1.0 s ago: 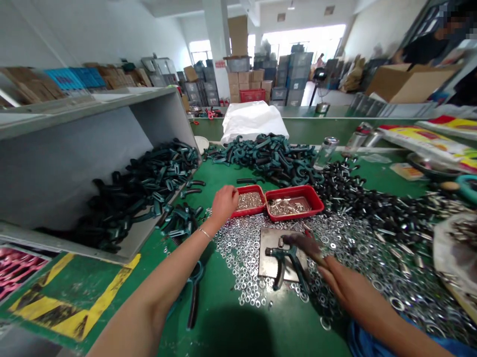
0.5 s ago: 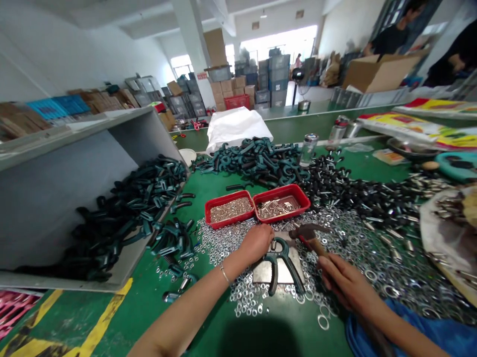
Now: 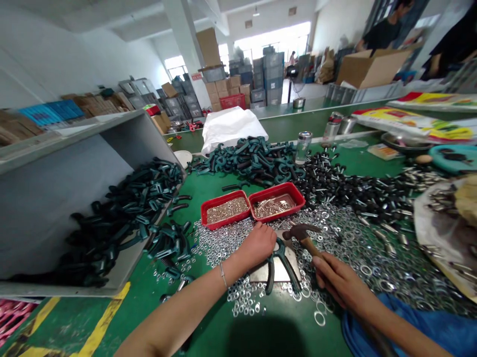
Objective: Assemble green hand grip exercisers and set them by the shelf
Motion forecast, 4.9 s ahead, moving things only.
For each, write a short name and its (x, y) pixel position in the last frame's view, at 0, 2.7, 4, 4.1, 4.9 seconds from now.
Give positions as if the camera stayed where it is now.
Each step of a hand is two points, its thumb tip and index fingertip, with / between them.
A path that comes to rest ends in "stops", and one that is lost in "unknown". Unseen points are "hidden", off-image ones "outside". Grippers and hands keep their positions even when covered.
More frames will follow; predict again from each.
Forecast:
wooden-handled hammer: (322, 262) (330, 278) stops
green and black hand grip: (280, 262) (170, 307) stops
green and black hand grip: hidden (239, 255) hidden hidden (255, 259)
left hand: (273, 239)/(272, 238) (230, 251)/(236, 251) unknown
right hand: (313, 259)/(317, 273) (354, 206)/(354, 211) unknown

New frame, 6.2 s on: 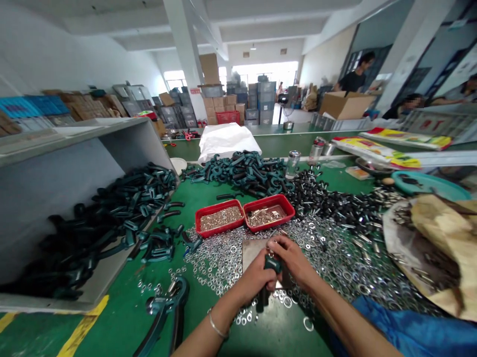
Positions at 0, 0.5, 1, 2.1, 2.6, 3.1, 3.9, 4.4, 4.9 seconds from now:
green and black hand grip: (271, 270) (249, 247) (256, 248) (272, 255) (266, 252) (266, 264) (270, 265) (264, 265) (264, 261)
left hand: (277, 275)/(277, 253) (254, 233)/(256, 236) (260, 234)/(262, 238) (268, 241)/(270, 240) (266, 242)/(264, 240) (263, 241)/(264, 246) (265, 240)/(269, 243) (259, 240)/(264, 246) (268, 250)/(265, 254)
right hand: (270, 243)/(270, 246) (316, 243)/(317, 248) (313, 243)/(313, 248) (290, 241)/(289, 241) (274, 254)/(271, 248) (321, 237)/(315, 236) (279, 248)/(279, 238) (280, 262)/(275, 253) (273, 254)/(273, 286)

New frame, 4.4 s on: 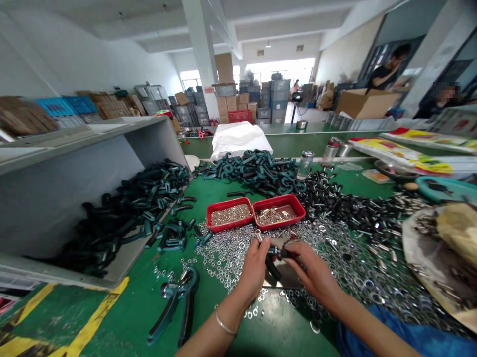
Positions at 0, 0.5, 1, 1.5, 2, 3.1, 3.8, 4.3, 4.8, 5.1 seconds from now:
wooden-handled hammer: (328, 278) (328, 278) (328, 278) (328, 278) (328, 278) hidden (346, 270) (328, 265) (308, 258) (310, 261)
green and black hand grip: (272, 262) (273, 258) (266, 258) (266, 249) (267, 265) hidden (271, 254) stops
left hand: (268, 238)/(272, 244) (277, 248)/(273, 252) (269, 247)/(267, 250) (263, 237)/(264, 240) (268, 252)/(269, 252) (269, 212)/(271, 214) (268, 242)/(266, 248) (278, 249)/(272, 242) (278, 267)/(264, 230) (278, 267)/(264, 232)
right hand: (289, 261)/(284, 252) (282, 252)/(280, 284) (274, 254)/(271, 283) (267, 250)/(267, 264) (276, 262)/(274, 277) unknown

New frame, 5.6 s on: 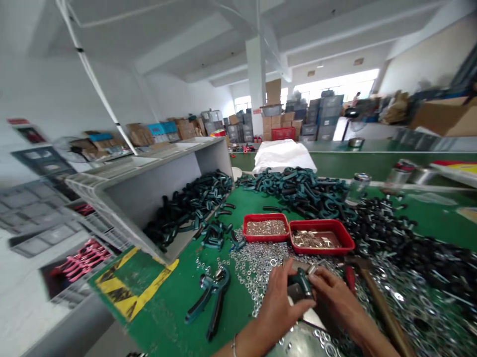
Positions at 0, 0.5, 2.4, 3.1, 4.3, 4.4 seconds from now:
green and black hand grip: (301, 283) (303, 281) (310, 286) (317, 325) (299, 296) (299, 296)
left hand: (308, 304)/(290, 260) (288, 222)/(290, 219) (315, 269)/(313, 270) outside/(326, 314) (305, 238)/(304, 240) (306, 238)/(305, 239)
right hand: (308, 275)/(303, 277) (323, 268)/(315, 266) (327, 270)/(325, 277) (326, 315)/(314, 312) (306, 232)/(306, 233) (308, 228)/(310, 228)

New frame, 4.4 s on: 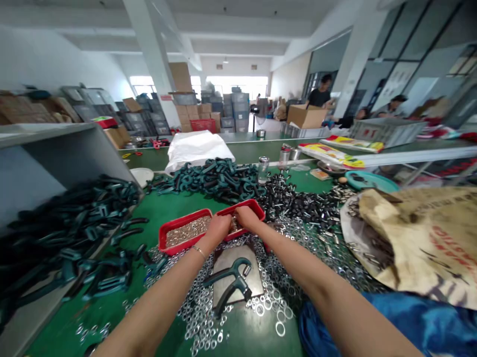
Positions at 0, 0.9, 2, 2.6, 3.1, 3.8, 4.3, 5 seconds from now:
wooden-handled hammer: (293, 263) (293, 263) (293, 263) (288, 247) (286, 281) (292, 279) (319, 254) (319, 254)
red-handled screwdriver: (267, 248) (267, 248) (267, 248) (267, 248) (267, 248) (267, 248) (266, 245) (249, 240)
left hand: (232, 223)/(232, 224) (234, 264)/(233, 266) (238, 275)/(240, 276) (236, 280)/(240, 275) (236, 290)/(240, 271) (236, 283)/(230, 250) (235, 282)/(229, 264) (234, 275)/(231, 260)

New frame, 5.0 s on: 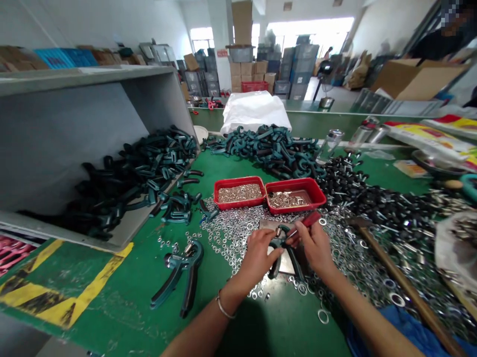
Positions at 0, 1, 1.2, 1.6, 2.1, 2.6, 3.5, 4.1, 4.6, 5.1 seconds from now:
red-handled screwdriver: (309, 221) (321, 219) (327, 219) (310, 218) stops
left hand: (283, 249)/(280, 233) (283, 248)/(282, 233) (282, 248)/(281, 233) (239, 191)/(242, 194) (237, 193)/(236, 194) (238, 190)/(238, 192) (240, 191)/(237, 193) (241, 191)/(242, 194) (240, 188)/(241, 189) (238, 188)/(237, 188)
right hand: (298, 222)/(298, 226) (308, 219)/(304, 219) (326, 223)/(328, 219) (265, 195)/(262, 196) (244, 195)/(246, 191) (244, 191)/(247, 190) (249, 190)/(249, 189) (253, 185)/(253, 184) (376, 244)/(373, 250) (290, 243)/(285, 244)

